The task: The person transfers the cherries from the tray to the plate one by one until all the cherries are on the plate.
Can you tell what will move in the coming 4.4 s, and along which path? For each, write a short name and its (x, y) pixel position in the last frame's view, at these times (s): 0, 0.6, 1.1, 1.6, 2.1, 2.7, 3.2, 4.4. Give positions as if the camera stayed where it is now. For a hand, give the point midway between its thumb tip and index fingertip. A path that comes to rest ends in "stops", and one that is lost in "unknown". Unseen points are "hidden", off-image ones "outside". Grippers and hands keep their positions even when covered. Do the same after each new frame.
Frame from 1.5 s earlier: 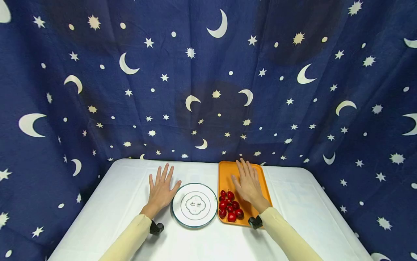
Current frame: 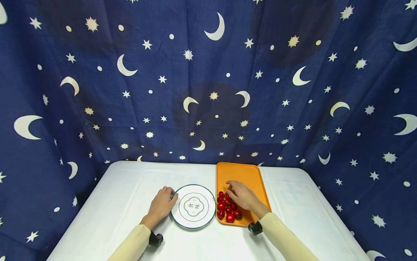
bright red cherry: (227, 196) (228, 194) (228, 194) (228, 193) (231, 190) (227, 186) (223, 185) (208, 191)
right hand: (233, 188) (231, 194) (232, 196) (231, 193) (233, 191) (231, 188) (227, 185) (212, 193)

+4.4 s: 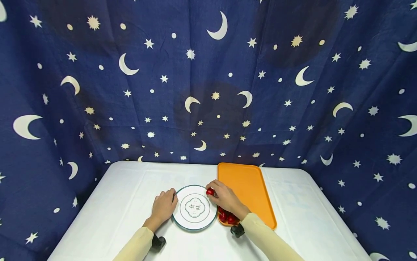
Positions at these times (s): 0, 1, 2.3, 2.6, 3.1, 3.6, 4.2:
right hand: (213, 194) (217, 193) (227, 198) (226, 200) (227, 199) (228, 196) (230, 194)

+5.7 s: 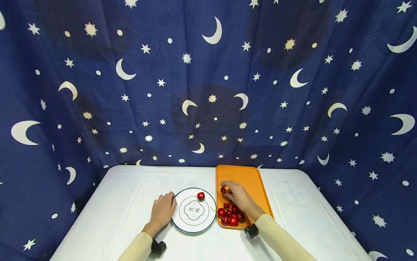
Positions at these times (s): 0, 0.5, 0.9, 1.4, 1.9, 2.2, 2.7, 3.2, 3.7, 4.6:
pair of small red cherries: (225, 191) (218, 188) (210, 188) (204, 193) (200, 196) (202, 197) (202, 200) (203, 203) stops
right hand: (228, 191) (221, 189) (214, 189) (207, 194) (206, 198) (206, 199) (206, 201) (205, 203) (211, 196) (219, 202)

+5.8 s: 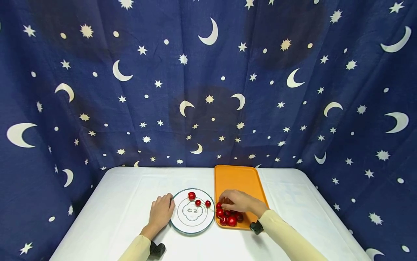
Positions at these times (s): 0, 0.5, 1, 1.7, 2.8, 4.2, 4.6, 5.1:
small red cherry with stem: (219, 206) (219, 206) (219, 206) (219, 205) (220, 203) (223, 201) (220, 198) (214, 199)
right hand: (227, 206) (230, 208) (229, 207) (225, 206) (225, 206) (227, 201) (224, 198) (219, 198)

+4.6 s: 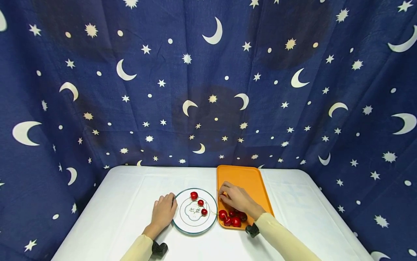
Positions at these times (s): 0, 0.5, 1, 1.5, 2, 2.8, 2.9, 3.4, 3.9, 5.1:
small red cherry with stem: (223, 199) (216, 199) (211, 201) (207, 203) stops
right hand: (226, 198) (221, 199) (219, 200) (216, 201) (219, 197) (226, 204) (225, 205) (225, 209) (227, 214) (234, 218)

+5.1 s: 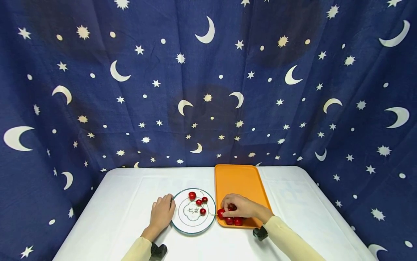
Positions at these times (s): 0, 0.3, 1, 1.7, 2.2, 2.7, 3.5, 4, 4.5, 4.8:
dark red cherry: (232, 207) (232, 207) (232, 207) (233, 203) (235, 208) (236, 207) (225, 194) (220, 196) (211, 198) (210, 200)
right hand: (232, 216) (233, 217) (234, 213) (232, 206) (234, 203) (237, 199) (230, 192) (225, 191) (220, 192) (219, 194)

